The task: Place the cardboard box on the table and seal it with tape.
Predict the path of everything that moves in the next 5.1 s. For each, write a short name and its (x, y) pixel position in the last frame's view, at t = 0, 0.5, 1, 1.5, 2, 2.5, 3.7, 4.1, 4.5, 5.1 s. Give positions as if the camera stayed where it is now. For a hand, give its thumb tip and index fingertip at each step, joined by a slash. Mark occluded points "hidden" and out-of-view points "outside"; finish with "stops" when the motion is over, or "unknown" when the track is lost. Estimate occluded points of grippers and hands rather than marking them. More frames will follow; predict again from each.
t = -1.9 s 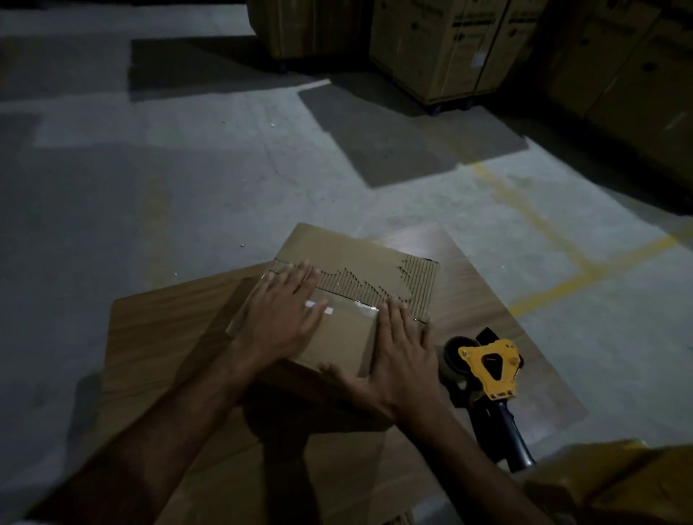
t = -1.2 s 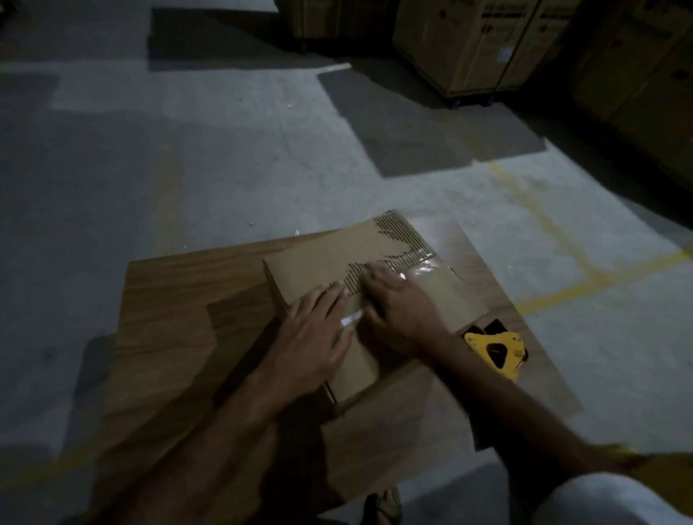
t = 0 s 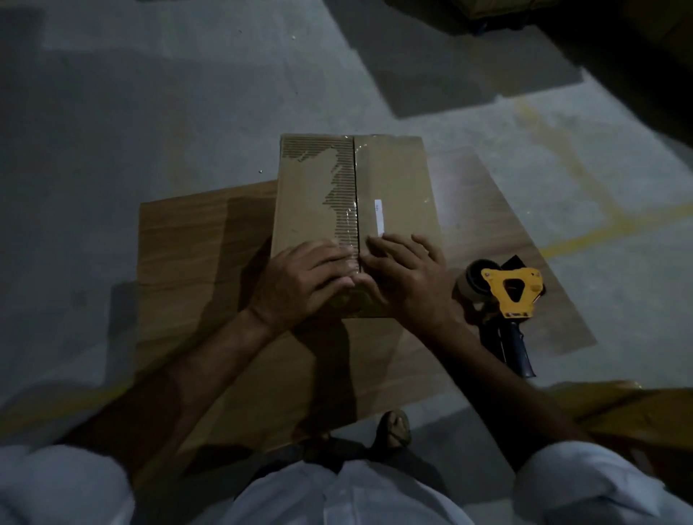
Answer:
left hand: (347, 277)/(350, 262) (343, 284)/(343, 256) (365, 279)/(341, 263) (368, 282)/(342, 261) (369, 282)/(341, 263) (365, 280)/(342, 263) (345, 284)/(346, 259) (335, 296)/(340, 260) (344, 297)/(341, 262) (342, 252)/(356, 220)
right hand: (362, 270)/(369, 254) (365, 279)/(374, 249) (373, 279)/(385, 253) (376, 276)/(392, 257) (379, 272)/(390, 257) (378, 273)/(390, 257) (356, 282)/(386, 261) (365, 292)/(387, 264) (376, 301)/(392, 263) (339, 265)/(356, 214)

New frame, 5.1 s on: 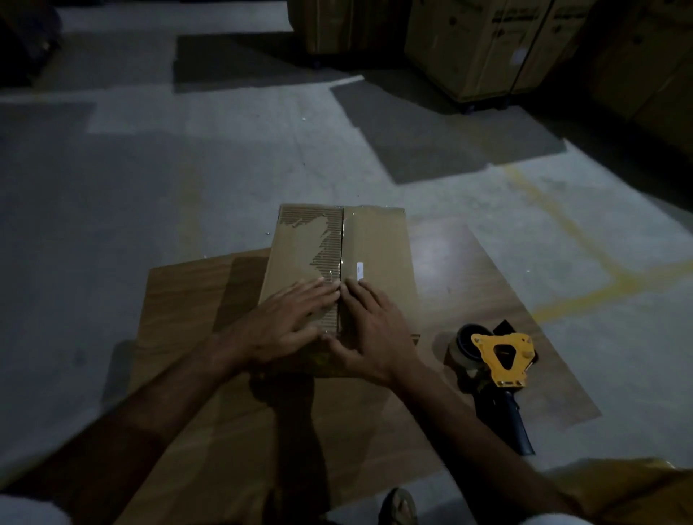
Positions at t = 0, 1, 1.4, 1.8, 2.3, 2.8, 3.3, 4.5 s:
brown cardboard box: (340, 281) (338, 287) (337, 312) (337, 314) (351, 316) (352, 320) (343, 333) (343, 333)
yellow and black tape dispenser: (501, 367) (501, 367) (501, 367) (501, 367) (495, 361) (489, 286) (437, 222) (431, 217)
left hand: (324, 321)/(340, 289) (329, 250)/(302, 226) (299, 306)/(268, 287) (430, 304)/(428, 279) (485, 331)/(470, 305) (448, 271)/(432, 256) (407, 250)/(369, 229) (387, 229)/(390, 233)
right hand: (320, 333)/(339, 284) (374, 295)/(379, 285) (389, 301)/(395, 294) (443, 317)/(444, 297) (493, 403)/(506, 408) (492, 319)/(496, 330) (433, 249)/(436, 255) (420, 243)/(427, 256)

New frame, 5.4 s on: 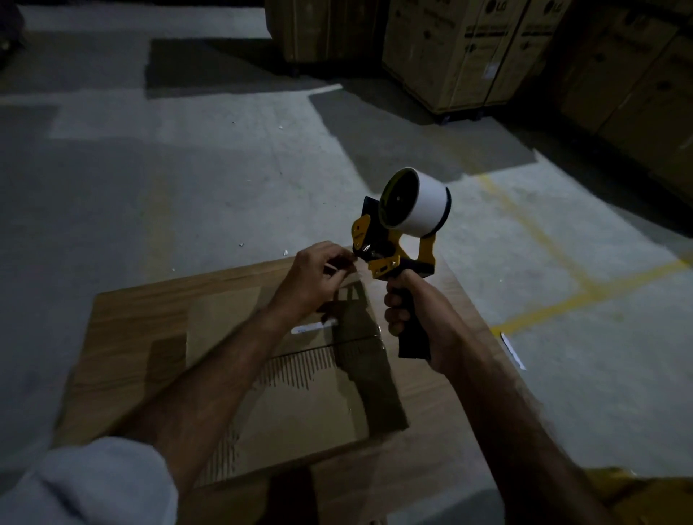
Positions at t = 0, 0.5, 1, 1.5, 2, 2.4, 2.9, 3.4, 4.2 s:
brown cardboard box: (288, 373) (288, 373) (286, 373) (287, 372) (288, 368) (290, 371) (284, 374) (286, 371) (274, 359)
yellow and black tape dispenser: (403, 247) (396, 249) (385, 262) (384, 263) (378, 261) (377, 267) (396, 301) (395, 301) (385, 310)
left hand: (347, 271)/(354, 259) (349, 265)/(351, 258) (341, 271)/(351, 271) (342, 273)/(346, 281) (341, 280)/(353, 271) (341, 273)/(350, 278) (345, 280)/(364, 271) (360, 273)/(354, 278) (336, 265)/(334, 259)
right hand: (388, 285)/(389, 291) (376, 286)/(375, 296) (370, 293)/(354, 305) (370, 293)/(353, 297) (366, 292)/(350, 292) (367, 300)/(365, 316) (385, 342)/(384, 358) (384, 338)/(384, 355) (384, 350)/(379, 360)

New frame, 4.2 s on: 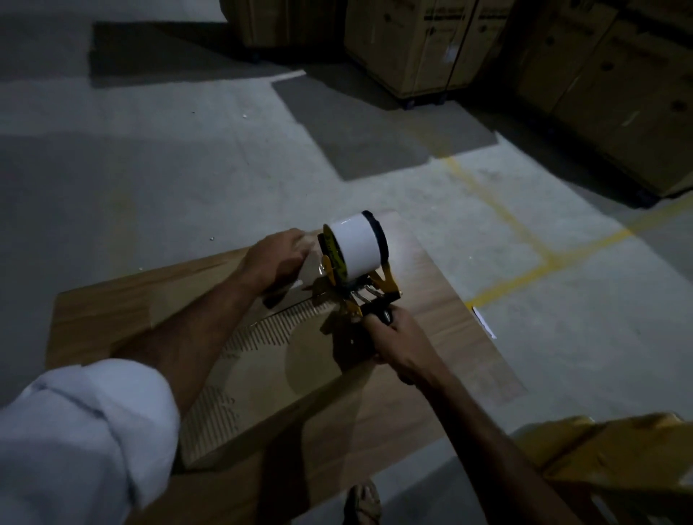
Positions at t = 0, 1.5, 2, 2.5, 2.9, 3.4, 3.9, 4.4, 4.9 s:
brown cardboard box: (254, 336) (241, 339) (256, 352) (265, 362) (278, 364) (286, 361) (286, 357) (284, 352) (273, 343)
yellow and black tape dispenser: (360, 279) (372, 315) (401, 359) (408, 401) (408, 402) (421, 428) (406, 407) (426, 437) (437, 354)
left hand: (310, 243)/(308, 238) (335, 307)/(341, 284) (344, 308)/(345, 274) (353, 309)/(350, 279) (353, 346)/(356, 306) (356, 327)/(355, 296) (362, 351)/(354, 298) (362, 351)/(353, 296) (338, 370)/(346, 312)
right hand: (361, 315)/(357, 326) (364, 356)/(365, 371) (387, 414)/(401, 433) (399, 453)/(417, 478) (396, 456)/(400, 473) (416, 476)/(423, 497) (401, 462)/(412, 479) (413, 485)/(418, 494) (434, 395)/(443, 392)

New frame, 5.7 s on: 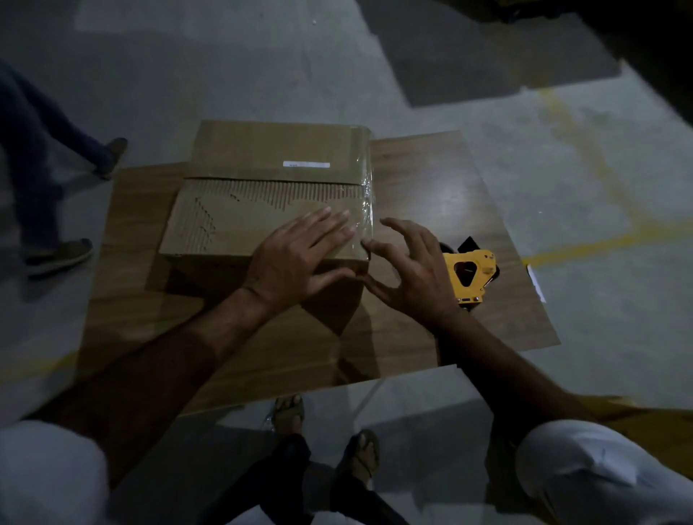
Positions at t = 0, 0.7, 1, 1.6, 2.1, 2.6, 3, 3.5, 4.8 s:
left hand: (351, 268)/(347, 222) (351, 253)/(350, 222) (353, 266)/(346, 220) (351, 268)/(335, 227) (345, 267)/(336, 228) (327, 253)/(338, 226) (318, 277)/(336, 226) (310, 280)/(333, 232) (341, 281)/(333, 234)
right hand: (362, 270)/(371, 235) (363, 261)/(369, 235) (357, 267)/(367, 239) (348, 265)/(359, 237) (349, 266)/(360, 240) (331, 264)/(357, 239) (329, 276)/(356, 237) (337, 277)/(353, 235) (340, 273)/(356, 237)

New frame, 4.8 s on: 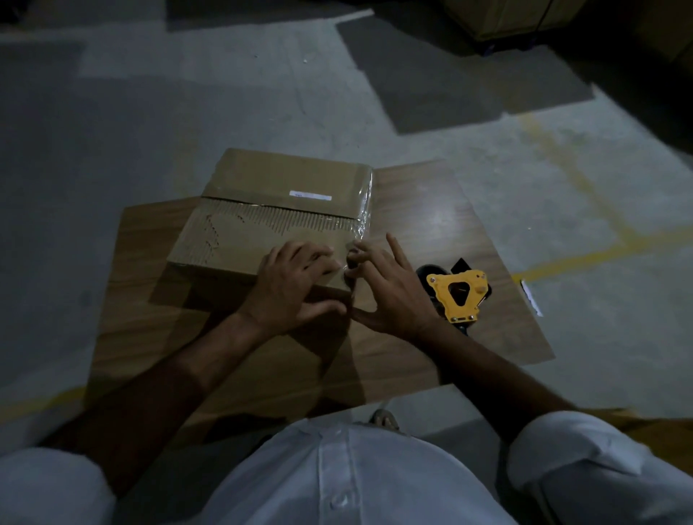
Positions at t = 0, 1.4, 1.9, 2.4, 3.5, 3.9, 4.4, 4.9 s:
brown cardboard box: (277, 225) (287, 225) (292, 236) (290, 236) (303, 236) (308, 236) (311, 236) (314, 233)
left hand: (342, 307)/(332, 263) (257, 320)/(298, 266) (220, 309)/(235, 275) (247, 302)/(252, 280) (324, 294)/(311, 286) (319, 311)/(309, 282) (346, 298)/(335, 271) (359, 290)/(348, 257)
right hand: (340, 300)/(353, 264) (297, 323)/(312, 285) (245, 355)/(243, 285) (284, 298)/(284, 283) (347, 290)/(362, 281) (348, 302)/(356, 279) (361, 298)/(368, 267) (368, 290)/(372, 263)

